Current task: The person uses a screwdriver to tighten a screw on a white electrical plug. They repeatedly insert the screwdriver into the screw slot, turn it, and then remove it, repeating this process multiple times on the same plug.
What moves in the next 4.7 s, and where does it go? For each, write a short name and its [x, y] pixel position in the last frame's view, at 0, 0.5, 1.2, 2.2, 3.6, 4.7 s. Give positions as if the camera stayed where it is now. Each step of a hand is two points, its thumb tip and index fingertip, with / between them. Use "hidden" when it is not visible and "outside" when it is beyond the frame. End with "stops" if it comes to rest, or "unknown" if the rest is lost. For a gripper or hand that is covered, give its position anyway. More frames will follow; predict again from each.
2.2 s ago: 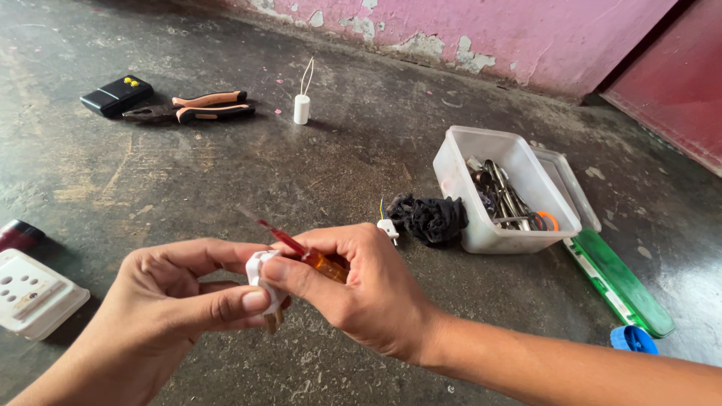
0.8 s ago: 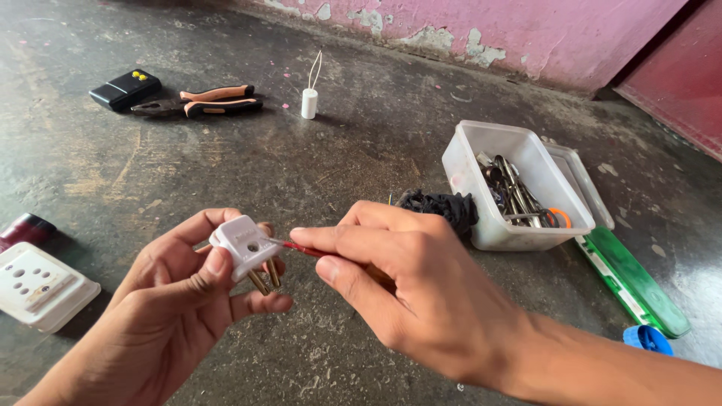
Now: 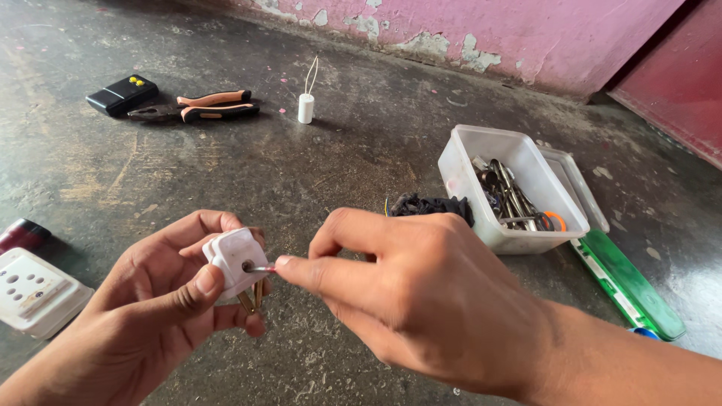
white plug with brass pins: [238, 264] [229, 259] [217, 249] [236, 212] [217, 234] [218, 225]
red and amber screwdriver: [270, 268] [255, 268] [251, 255] [277, 223] [239, 238] [238, 236]
left hand: [219, 265]/[249, 242] [203, 260]/[240, 227] [194, 258]/[230, 223] [221, 211]/[245, 193] [194, 229]/[231, 218] [186, 229]/[222, 189]
right hand: [324, 301]/[287, 270] [308, 296]/[278, 266] [279, 266]/[264, 234] [292, 226]/[272, 217] [302, 281]/[271, 252] [304, 281]/[255, 244]

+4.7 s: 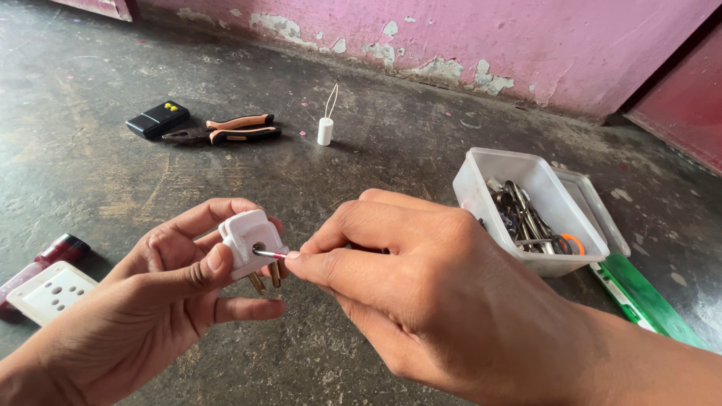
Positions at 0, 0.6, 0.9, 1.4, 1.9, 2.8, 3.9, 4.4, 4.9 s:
white plug with brass pins: [253, 244] [249, 242] [253, 245] [256, 248] [254, 274] [273, 307] [287, 317] [296, 328] [299, 337]
red and amber screwdriver: [280, 256] [271, 254] [276, 256] [283, 261] [288, 288] [336, 342] hidden [371, 384] [371, 384]
left hand: [226, 247]/[257, 211] [220, 247]/[253, 210] [227, 245]/[261, 212] [240, 252]/[269, 226] [243, 276]/[260, 255] [267, 303]/[272, 296] [273, 313]/[280, 309] [284, 330]/[293, 321] [287, 339]/[290, 331]
right hand: [335, 297]/[295, 263] [333, 295]/[297, 261] [333, 298]/[293, 264] [332, 326]/[298, 281] [296, 281]/[278, 266] [327, 355]/[330, 325] [300, 339]/[303, 339] [299, 353]/[289, 311] [308, 361]/[294, 321]

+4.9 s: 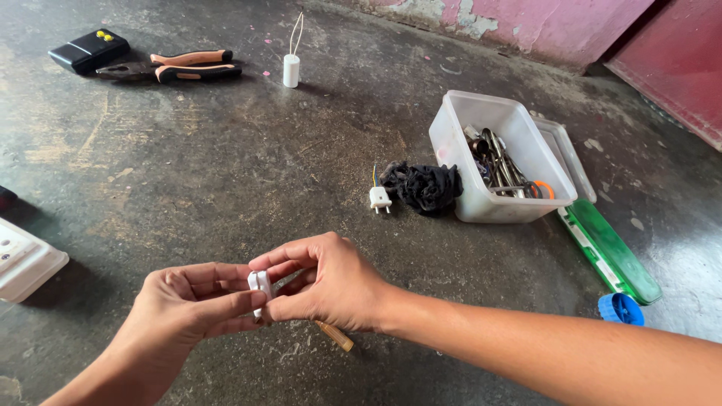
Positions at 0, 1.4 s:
white plug with brass pins: [259, 288] [271, 272]
left hand: [247, 289]/[251, 282] [248, 297]/[256, 257]
right hand: [267, 311]/[253, 271] [290, 254]/[265, 267]

